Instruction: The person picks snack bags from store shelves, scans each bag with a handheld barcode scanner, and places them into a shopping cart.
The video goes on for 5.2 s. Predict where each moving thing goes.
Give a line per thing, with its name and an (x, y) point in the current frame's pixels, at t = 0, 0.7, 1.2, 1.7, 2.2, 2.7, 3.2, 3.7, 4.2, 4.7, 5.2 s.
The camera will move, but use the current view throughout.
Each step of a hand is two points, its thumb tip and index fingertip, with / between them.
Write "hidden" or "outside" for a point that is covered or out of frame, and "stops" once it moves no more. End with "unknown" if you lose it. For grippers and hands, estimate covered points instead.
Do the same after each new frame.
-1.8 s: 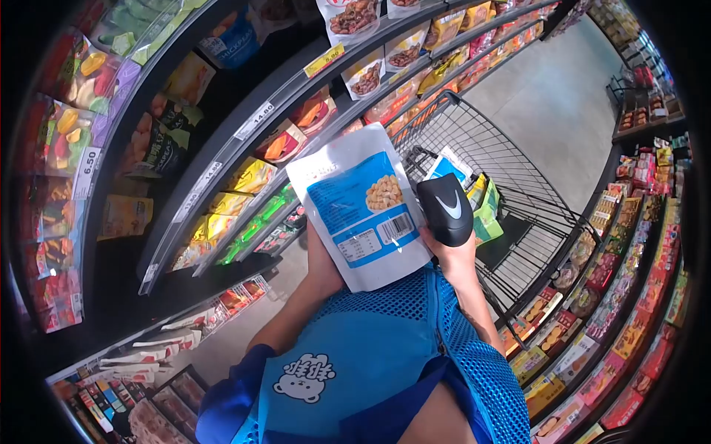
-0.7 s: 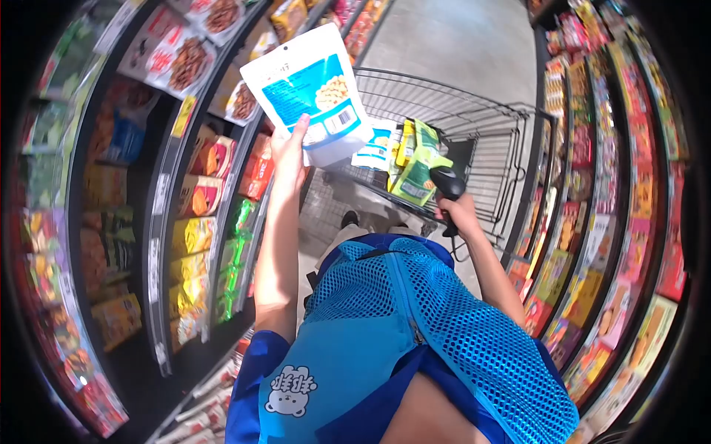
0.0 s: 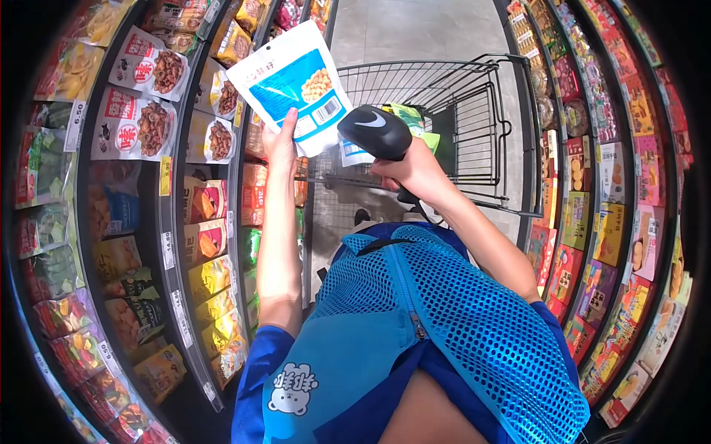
black handheld barcode scanner: (375, 133) (455, 170) (475, 218) (434, 185) (435, 137) (439, 66) (443, 40) (432, 25) (415, 33) outside outside
black wire shopping cart: (428, 133) (428, 133) (428, 133) (400, 137) (407, 100) (414, 52) (406, 35) (404, 36) (401, 39) (419, 35) (419, 35)
blue and white nut pouch: (293, 91) (309, 122) (374, 151) (385, 35) stops
white and red spicy snack pouch: (133, 125) (133, 125) (133, 125) (133, 125) (133, 125) (133, 125) (133, 125) (132, 132) (133, 187) (200, 40) outside
left hand: (294, 111)/(287, 102) (318, 127)/(309, 125) (352, 152)/(338, 147) (342, 187)/(334, 178) (348, 138)/(339, 133) (361, 67)/(353, 65) (310, 53)/(295, 51) (131, 144)/(131, 154) (124, 216)/(125, 206) (215, 33)/(229, 33) outside
right hand: (377, 169)/(378, 168) (446, 199)/(449, 189) (464, 236)/(465, 232) (425, 201)/(432, 193) (428, 153)/(435, 157) (438, 78)/(444, 78) (444, 51)/(447, 51) (429, 39)/(433, 37) (411, 47)/(414, 44) (319, 6)/(318, 1) outside

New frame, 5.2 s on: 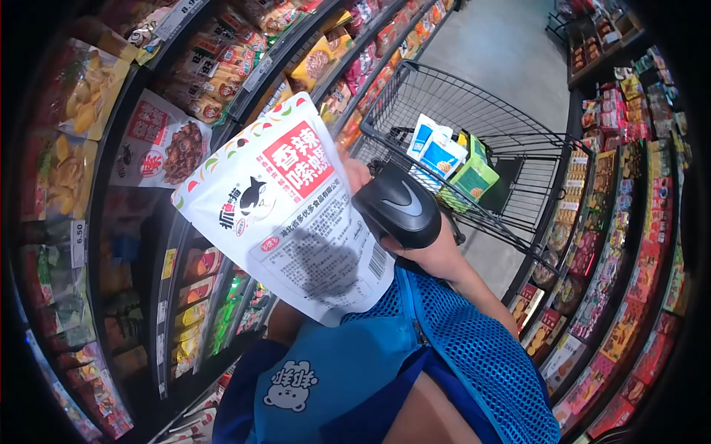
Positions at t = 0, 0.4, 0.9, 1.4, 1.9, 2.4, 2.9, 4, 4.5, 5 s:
black handheld barcode scanner: (398, 206) (412, 194) (469, 190) (412, 163) (427, 196) (502, 274) (500, 254) (456, 193) (448, 148) (470, 144)
white and red spicy snack pouch: (294, 211) (335, 191) (317, 102) (318, 87) (318, 91) (430, 134) (443, 140) stops
white and red spicy snack pouch: (162, 142) (162, 142) (162, 142) (162, 142) (162, 142) (162, 142) (162, 142) (226, 209) (372, 141) (400, 101)
left hand: (307, 186)/(338, 176) (316, 213)/(338, 200) (307, 121)/(306, 111) (314, 107)/(307, 94) (318, 111)/(319, 101) (444, 138)/(441, 136) (422, 167)/(418, 158) (197, 182)/(207, 172) (359, 127)/(386, 119) (390, 111)/(390, 103)
right hand: (382, 248)/(389, 195) (405, 213)/(412, 185) (459, 214)/(462, 206) (406, 197)/(407, 192) (423, 226)/(425, 216) (488, 288)/(492, 286) (493, 269)/(496, 267) (454, 214)/(456, 201) (431, 174)/(438, 144) (453, 161)/(464, 149)

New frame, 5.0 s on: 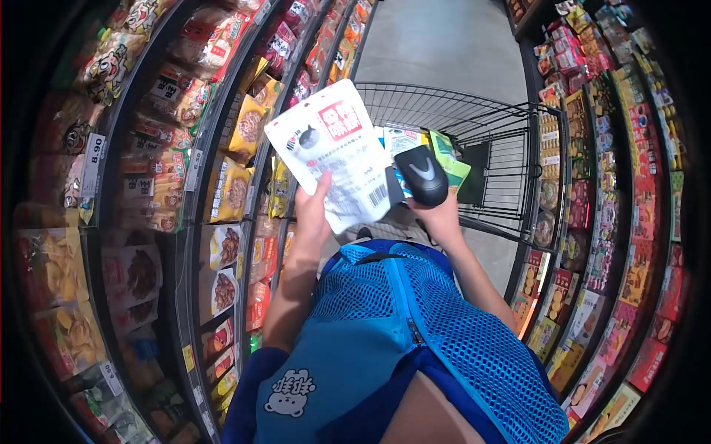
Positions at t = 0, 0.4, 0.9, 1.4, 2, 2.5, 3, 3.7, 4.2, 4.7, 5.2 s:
black handheld barcode scanner: (421, 176) (435, 205) (386, 172) (412, 208) (487, 234) (486, 209) (485, 171) (481, 113) (476, 101) stops
black wire shopping cart: (455, 161) (455, 161) (455, 161) (455, 161) (455, 161) (451, 161) (452, 131) (441, 86) (428, 76) stops
white and red spicy snack pouch: (336, 155) (305, 120) (297, 115) (309, 125) (396, 149) (399, 74) stops
orange and green rice cracker bag: (150, 216) (150, 216) (150, 216) (150, 216) (150, 216) (150, 216) (150, 216) (150, 216) (150, 216) (146, 206) (168, 207)
left hand: (328, 173)/(327, 160) (296, 134)/(297, 123) (293, 130)/(292, 118) (314, 138)/(313, 129) (398, 144)/(391, 142) (405, 206)/(398, 187) (413, 153)/(399, 144) (397, 106)/(394, 89) (187, 173)/(176, 183) (156, 187)/(155, 210) (163, 222)/(163, 208)
right hand: (408, 202)/(416, 183) (429, 223)/(428, 222) (384, 203)/(384, 200) (407, 234)/(412, 227) (474, 251)/(476, 249) (486, 222)/(490, 208) (484, 184)/(490, 170) (479, 127)/(483, 124) (477, 115)/(477, 112) stops

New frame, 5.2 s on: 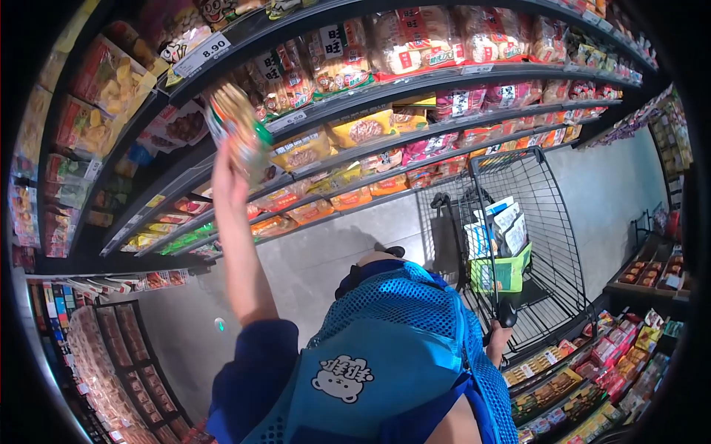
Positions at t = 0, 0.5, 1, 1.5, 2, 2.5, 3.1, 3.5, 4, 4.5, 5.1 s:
black handheld barcode scanner: (507, 314) (521, 303) (512, 284) (527, 295) (501, 275) (517, 275) (496, 338) (472, 380) (487, 330) (475, 296) (479, 295)
black wire shopping cart: (517, 250) (525, 270) stops
orange and green rice cracker bag: (239, 131) (459, 233) (485, 262) (489, 219) (506, 185) (516, 183) (515, 229) (515, 282) stops
orange and green rice cracker bag: (280, 78) (280, 78) (280, 78) (280, 78) (280, 78) (280, 78) (280, 78) (280, 78) (280, 78) (279, 75) (310, 112)
left hand: (222, 141)/(234, 127) (443, 196)/(466, 205) (482, 256)/(484, 252) (481, 218)/(489, 209) (498, 173)/(502, 173) (510, 173)/(514, 173) (516, 239)/(519, 226) (508, 275)/(514, 256) (399, 190)/(396, 180) (278, 91)/(265, 97) (275, 117)/(298, 116)
right hand: (492, 322)/(497, 318) (501, 309)/(512, 298) (489, 291)/(508, 280) (506, 300)/(515, 294) (486, 292)/(488, 289) (497, 294)/(501, 286) (481, 347)/(492, 341) (458, 380)/(460, 381) (471, 342)/(474, 337) (462, 310)/(468, 305) (465, 307)/(471, 301)

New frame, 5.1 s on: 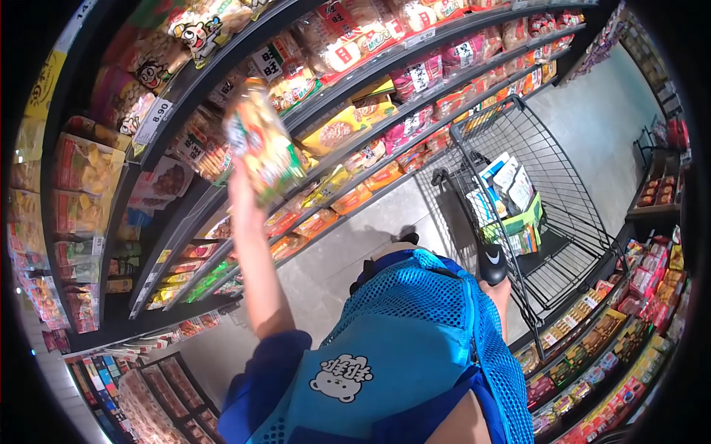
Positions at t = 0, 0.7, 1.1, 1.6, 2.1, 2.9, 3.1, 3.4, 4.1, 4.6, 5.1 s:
black handheld barcode scanner: (492, 263) (529, 245) (543, 246) (562, 253) (530, 238) (548, 234) (542, 246) (523, 298) (518, 289) (498, 263) (501, 256)
orange and green rice cracker bag: (262, 139) (522, 212) (524, 209) (519, 170) (520, 130) (513, 122) (500, 122) (512, 183) (524, 247) stops
orange and green rice cracker bag: (283, 72) (283, 72) (283, 72) (283, 72) (283, 72) (283, 72) (283, 72) (283, 72) (283, 72) (278, 76) (383, 135)
left hand: (233, 154)/(257, 145) (490, 208)/(500, 213) (503, 225)/(507, 208) (508, 184)/(508, 167) (520, 155)/(511, 131) (521, 151)/(513, 126) (510, 149)/(502, 129) (521, 199)/(521, 186) (439, 183)/(433, 165) (276, 80)/(269, 93) (349, 140)/(364, 137)
right hand: (480, 279)/(486, 271) (506, 259)/(522, 242) (522, 256)/(531, 248) (542, 264)/(552, 257) (515, 256)/(515, 253) (530, 259)/(533, 251) (526, 270)/(531, 258) (511, 310)/(523, 301) (504, 303)/(507, 298) (487, 279)/(493, 270) (487, 271)/(497, 261)

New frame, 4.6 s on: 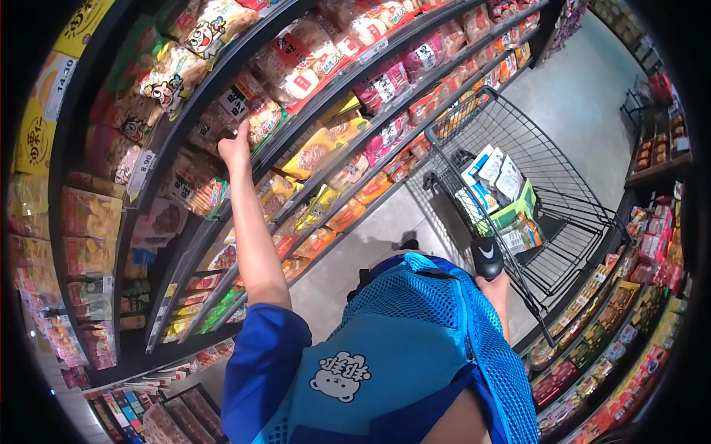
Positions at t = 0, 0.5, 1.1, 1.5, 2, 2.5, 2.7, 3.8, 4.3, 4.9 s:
black handheld barcode scanner: (487, 258) (487, 251) (495, 243) (529, 236) (550, 240) (513, 231) (515, 213) (516, 341) (531, 300) (532, 277)
orange and green rice cracker bag: (247, 113) (343, 154) (483, 211) (491, 209) (498, 160) (487, 136) (486, 130) (540, 219) (532, 234) (532, 234)
left hand: (245, 118)/(241, 130) (311, 164)/(329, 158) (464, 214)/(482, 212) (474, 222)/(485, 203) (486, 178)/(483, 159) (483, 156)/(474, 138) (484, 152)/(474, 131) (537, 234)/(535, 218) (496, 234)/(496, 211) (500, 218)/(496, 202)
right hand: (478, 275)/(483, 266) (474, 267)/(484, 256) (481, 259)/(499, 231) (505, 254)/(518, 238) (531, 257)/(536, 247) (497, 251)/(499, 245) (500, 237)/(502, 232) (500, 346)/(504, 346) (522, 311)/(536, 299) (525, 287)/(539, 271)

